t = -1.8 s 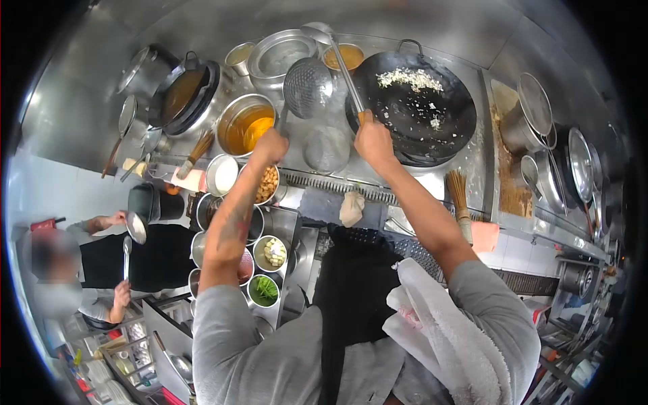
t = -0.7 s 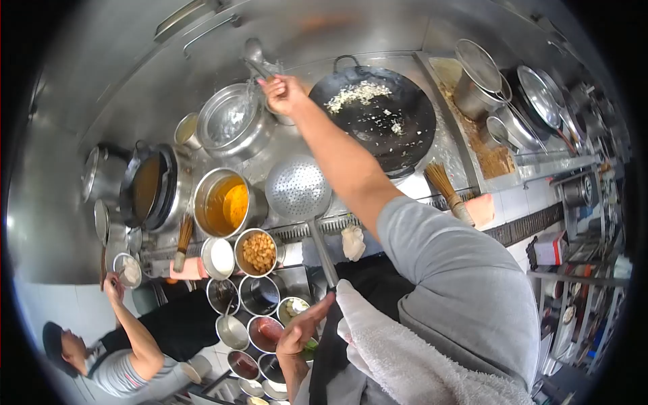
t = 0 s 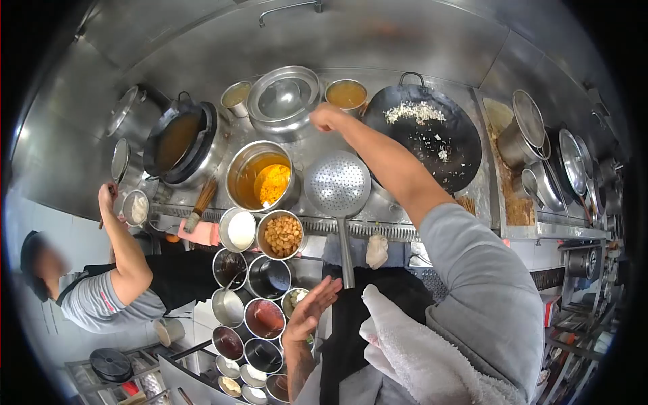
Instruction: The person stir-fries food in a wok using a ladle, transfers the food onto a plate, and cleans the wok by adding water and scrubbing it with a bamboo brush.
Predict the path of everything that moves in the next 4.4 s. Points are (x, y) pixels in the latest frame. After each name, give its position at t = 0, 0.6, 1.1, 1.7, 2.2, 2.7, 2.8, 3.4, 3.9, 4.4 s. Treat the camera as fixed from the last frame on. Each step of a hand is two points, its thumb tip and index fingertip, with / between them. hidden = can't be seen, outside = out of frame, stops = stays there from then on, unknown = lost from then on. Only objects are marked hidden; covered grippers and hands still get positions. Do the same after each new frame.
long steel ladle with wooden handle: (300, 107) (444, 99) (490, 252) (486, 240) (486, 240) (484, 241) (483, 228) (357, 90) (302, 104) (454, 130)
left hand: (314, 321)/(329, 279) (464, 212)/(463, 200) (476, 262)/(481, 251) (457, 341)/(464, 333) (455, 349)/(458, 337) (432, 309)/(437, 297) (439, 312)/(444, 300) (419, 293)/(422, 276) (382, 314)/(378, 298) (480, 269)/(472, 252)
right hand: (323, 119)/(325, 121) (485, 142)/(491, 148) (496, 287)/(498, 277) (473, 322)/(456, 323) (452, 371)/(452, 370) (487, 298)/(504, 285) (484, 286)/(498, 278) (405, 143)/(406, 141) (330, 106)/(320, 112) (492, 176)/(497, 181)

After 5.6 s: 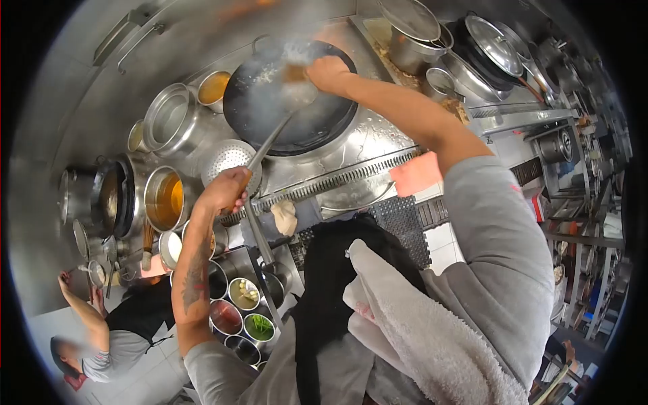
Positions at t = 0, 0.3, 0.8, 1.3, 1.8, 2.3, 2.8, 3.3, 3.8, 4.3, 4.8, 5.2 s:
long steel ladle with wooden handle: (273, 136) (270, 134) (265, 122) (260, 136) (244, 99) (260, 109) (239, 103) (266, 123) (404, 147) (414, 157) stops
bamboo wok brush: (302, 74) (306, 86) (329, 91) (323, 93) (333, 102) (459, 35) (418, 101) (456, 139) (461, 198) (342, 112) (276, 127) (289, 111)
small beige rag: (285, 217) (285, 217) (285, 217) (285, 217) (285, 217) (285, 217) (285, 217) (285, 217) (285, 217) (286, 216) (287, 205) (295, 182)
left hand: (245, 170)/(253, 179) (247, 168)/(253, 176) (240, 163)/(236, 154) (233, 172)/(237, 172) (193, 136)/(185, 133) (265, 182)/(262, 191) (245, 207)/(240, 215) (256, 209)/(249, 215) (437, 206)/(432, 211) (291, 208)/(266, 213) (284, 204)/(290, 191) (286, 176)/(298, 165)
right hand: (318, 80)/(321, 78) (321, 90)/(322, 88) (340, 99)/(338, 93) (340, 102)/(337, 96) (355, 97)/(352, 93) (467, 56)/(475, 30) (422, 95)/(415, 77) (462, 140)/(450, 134) (463, 217)/(464, 195) (381, 156)/(377, 124) (303, 118)/(293, 110) (306, 97)/(300, 98)

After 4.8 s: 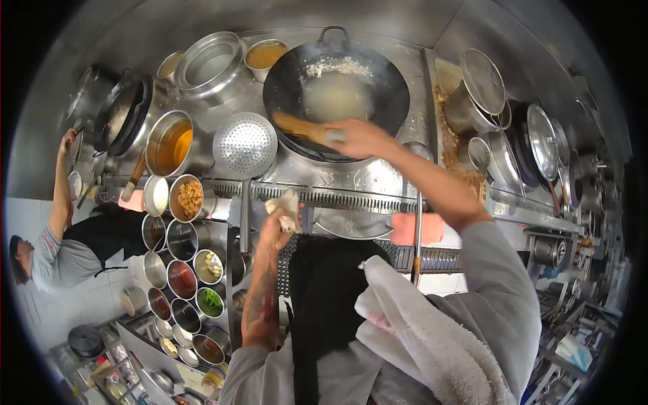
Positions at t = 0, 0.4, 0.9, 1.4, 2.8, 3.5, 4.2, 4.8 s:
long steel ladle with wooden handle: (418, 208) (418, 208) (418, 208) (418, 208) (418, 208) (418, 208) (411, 193) (356, 58)
bamboo wok brush: (310, 131) (343, 126) (325, 71) (326, 113) (428, 161) (303, 142) (397, 184) (397, 184)
small beige rag: (286, 209) (303, 192) (326, 156) (307, 153) (289, 167) (293, 162) (334, 158) (286, 211)
left hand: (284, 208)/(294, 196) (298, 184)/(314, 177) (329, 145)/(332, 148) (309, 145)/(311, 149) (300, 153)/(301, 158) (301, 172)/(283, 156) (329, 145)/(332, 147) (296, 208)/(274, 207)
right hand: (341, 136)/(335, 122) (357, 122)/(349, 118) (320, 98)/(322, 94) (329, 115)/(328, 103) (458, 230)/(462, 205) (353, 219)/(352, 203) (412, 253)/(421, 246) (354, 140)/(364, 129)

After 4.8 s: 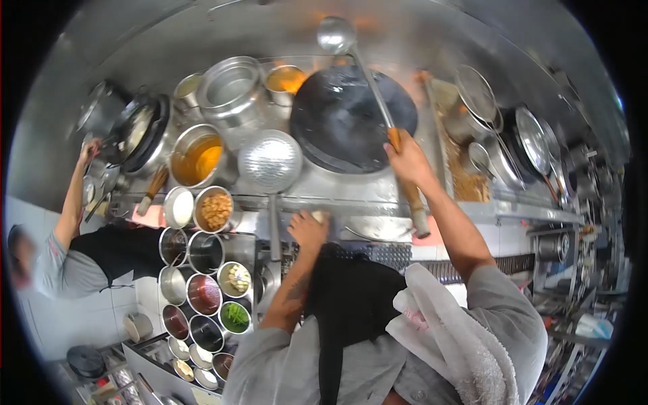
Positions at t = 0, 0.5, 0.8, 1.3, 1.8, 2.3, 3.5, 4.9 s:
long steel ladle with wooden handle: (369, 81) (234, 91) (245, 63) (251, 64) (240, 79) (269, 47) (362, 69) (230, 89)
left hand: (326, 214)/(304, 216) (270, 239)/(263, 229) (255, 234)/(245, 223) (250, 244)/(240, 234) (251, 248)/(242, 239) (259, 237)/(248, 226) (391, 179)/(388, 166) (249, 256)/(242, 248)
right hand: (386, 141)/(391, 134) (242, 97)/(242, 99) (263, 62)/(257, 67) (265, 89)/(267, 92) (248, 71)/(246, 75) (272, 68)/(271, 73) (380, 86)/(386, 90) (234, 86)/(233, 87)

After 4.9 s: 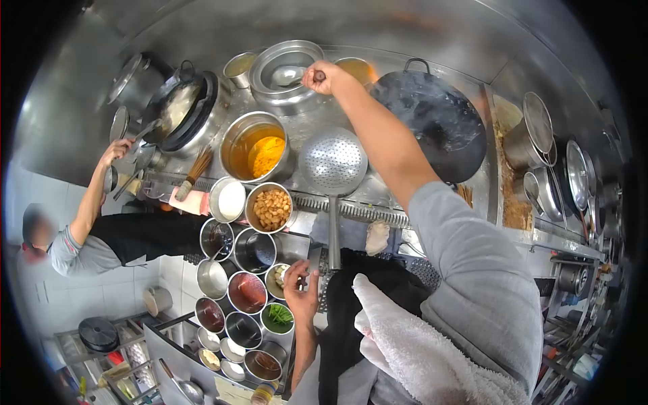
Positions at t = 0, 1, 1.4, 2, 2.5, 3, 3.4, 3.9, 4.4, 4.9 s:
long steel ladle with wooden handle: (298, 78) (421, 47) (304, 14) (460, 135) (457, 171) (416, 139) (428, 170) (420, 137) (422, 146) (458, 164)
bamboo wok brush: (464, 195) (464, 195) (464, 195) (464, 195) (468, 218) (509, 179) (452, 121) (487, 151) (571, 136) (519, 196)
left hand: (318, 272)/(310, 263) (391, 248)/(387, 236) (314, 259)/(305, 250) (426, 241)/(426, 230) (469, 197)/(471, 208) (405, 188)/(398, 180) (416, 194)/(409, 203) (392, 141)/(382, 129) (393, 219)/(387, 228) (419, 252)/(413, 261)
right hand: (307, 76)/(306, 77) (455, 95)/(454, 96) (315, 29)/(318, 31) (461, 185)/(461, 191) (479, 247)/(486, 243) (531, 209)/(523, 197) (479, 146)/(478, 141) (517, 170)/(516, 163) (601, 208)/(596, 185) (534, 252)/(551, 235)

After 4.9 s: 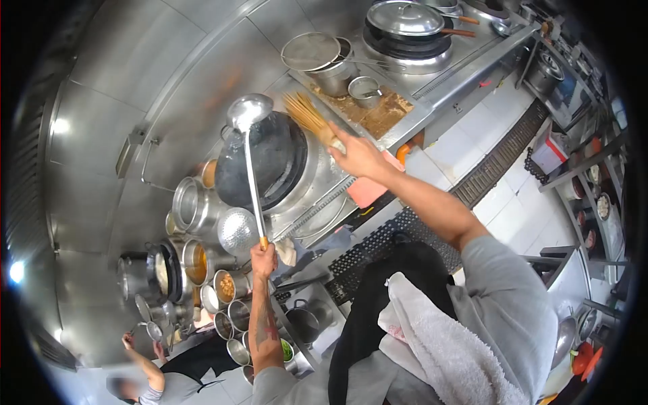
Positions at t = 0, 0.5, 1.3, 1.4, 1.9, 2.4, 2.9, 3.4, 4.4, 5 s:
long steel ladle with wooden handle: (251, 172) (355, 175) (336, 178) (336, 178) (336, 178) (336, 178) (336, 178) (336, 178) (336, 178) (333, 166)
black wok: (259, 160) (259, 160) (255, 162) (254, 161) (248, 163) (248, 163) (247, 161) (241, 170) (239, 176) (251, 161)
bamboo wok brush: (316, 124) (321, 142) (249, 164) (250, 158) (225, 162) (219, 180) (219, 156) (258, 134) (289, 148) (330, 176)
small beige rag: (287, 251) (287, 251) (284, 248) (284, 248) (283, 246) (251, 234) (268, 196) (212, 214) (213, 225) (271, 200)
left hand: (272, 243)/(272, 252) (383, 220)/(386, 227) (272, 181)/(272, 180) (273, 182)/(272, 180) (285, 244)/(276, 253) (249, 230)/(249, 226) (253, 191)/(261, 187) (214, 208)/(217, 211) (219, 223)/(216, 225) (262, 196)/(267, 194)
right hand: (330, 147)/(328, 116) (357, 152)/(366, 117) (301, 162)/(284, 151) (288, 151)/(272, 143) (247, 163)/(247, 157) (237, 164)/(241, 163) (233, 163)/(236, 159) (273, 141)/(273, 135) (303, 172)/(304, 168) (352, 196)/(358, 188)

